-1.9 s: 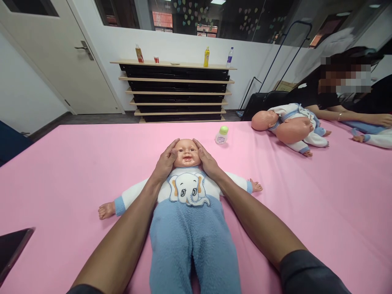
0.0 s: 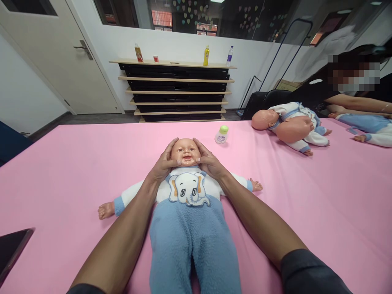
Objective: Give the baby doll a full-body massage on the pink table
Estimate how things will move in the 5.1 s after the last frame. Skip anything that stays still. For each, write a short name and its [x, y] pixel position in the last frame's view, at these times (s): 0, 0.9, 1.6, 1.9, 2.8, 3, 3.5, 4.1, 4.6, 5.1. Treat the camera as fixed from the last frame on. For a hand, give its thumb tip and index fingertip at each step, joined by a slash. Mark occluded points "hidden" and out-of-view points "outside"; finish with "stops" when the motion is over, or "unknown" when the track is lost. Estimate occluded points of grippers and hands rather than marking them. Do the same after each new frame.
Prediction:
right hand: [196, 159]/[194, 139] [193, 162]/[195, 138] [196, 160]/[195, 139] [198, 155]/[194, 139] [199, 150]/[195, 138] [189, 166]/[195, 138] [192, 160]/[195, 138] [186, 167]/[196, 138] [193, 154]/[194, 138] [186, 167]/[196, 138]

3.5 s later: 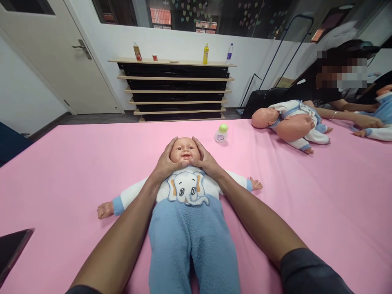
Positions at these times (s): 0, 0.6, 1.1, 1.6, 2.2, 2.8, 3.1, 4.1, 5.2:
left hand: [187, 163]/[177, 138] [185, 161]/[177, 138] [191, 166]/[177, 138] [188, 159]/[179, 138] [173, 150]/[179, 139] [192, 169]/[179, 138] [191, 166]/[179, 138] [189, 163]/[179, 139] [186, 165]/[177, 138]
right hand: [191, 159]/[194, 137] [185, 167]/[195, 137] [192, 154]/[193, 137] [185, 167]/[195, 137] [189, 157]/[194, 137] [185, 163]/[195, 137] [186, 161]/[195, 138] [185, 164]/[195, 137] [184, 169]/[196, 137]

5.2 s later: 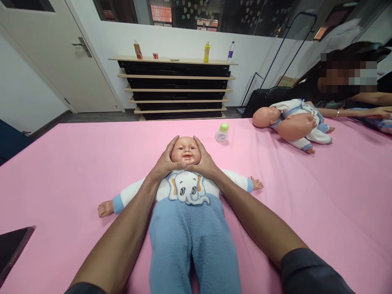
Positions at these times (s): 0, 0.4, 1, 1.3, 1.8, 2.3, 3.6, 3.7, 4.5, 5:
left hand: [187, 164]/[178, 137] [186, 163]/[178, 136] [177, 149]/[178, 137] [188, 163]/[177, 136] [183, 156]/[178, 137] [189, 163]/[178, 136] stops
right hand: [185, 168]/[196, 136] [188, 165]/[196, 136] [200, 146]/[195, 135] [189, 162]/[196, 136] [194, 152]/[195, 136] [188, 166]/[195, 136] [187, 167]/[196, 136] [187, 166]/[196, 136] [190, 157]/[195, 136] [191, 158]/[195, 136]

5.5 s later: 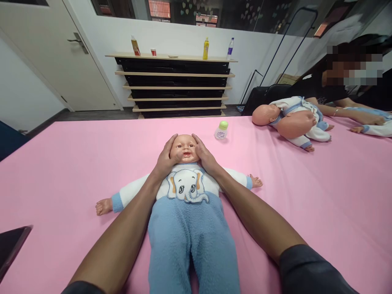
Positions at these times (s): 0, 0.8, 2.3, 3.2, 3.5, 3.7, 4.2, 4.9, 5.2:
left hand: [183, 153]/[177, 135] [178, 148]/[178, 136] [188, 159]/[178, 135] [176, 147]/[178, 135] [188, 163]/[177, 135] [183, 155]/[177, 135] [183, 156]/[177, 135] [179, 154]/[176, 135] [182, 155]/[176, 135]
right hand: [195, 147]/[194, 134] [196, 146]/[193, 133] [188, 160]/[193, 134] [190, 155]/[193, 134] [189, 159]/[194, 134] [190, 156]/[194, 134] [190, 155]/[194, 133] [197, 148]/[193, 134] [192, 153]/[193, 134]

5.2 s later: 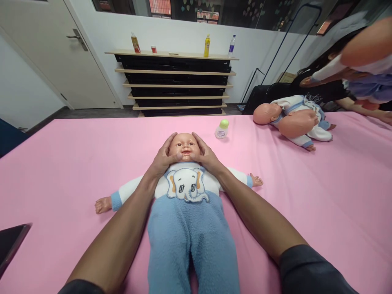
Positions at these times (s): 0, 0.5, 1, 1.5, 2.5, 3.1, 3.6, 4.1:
left hand: [182, 154]/[176, 134] [181, 156]/[176, 134] [177, 149]/[176, 134] [182, 158]/[176, 133] [183, 158]/[176, 134] [175, 143]/[177, 134] stops
right hand: [192, 152]/[194, 133] [194, 155]/[193, 133] [197, 146]/[193, 133] [194, 155]/[193, 133] [193, 156]/[193, 133] [196, 144]/[193, 133] [225, 125]/[219, 131] [229, 124]/[224, 128]

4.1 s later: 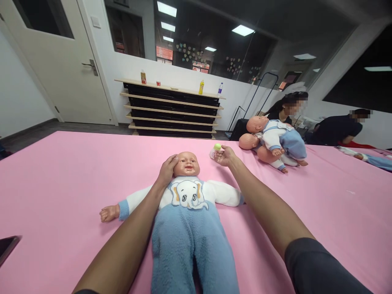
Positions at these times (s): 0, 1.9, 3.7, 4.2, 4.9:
left hand: [180, 157]/[181, 154] [214, 153]/[221, 153] [179, 176]/[208, 174] [166, 198]/[206, 185] [203, 192]/[203, 181]
right hand: [223, 146]/[219, 148] [232, 162]/[229, 150] outside/[188, 223] unknown

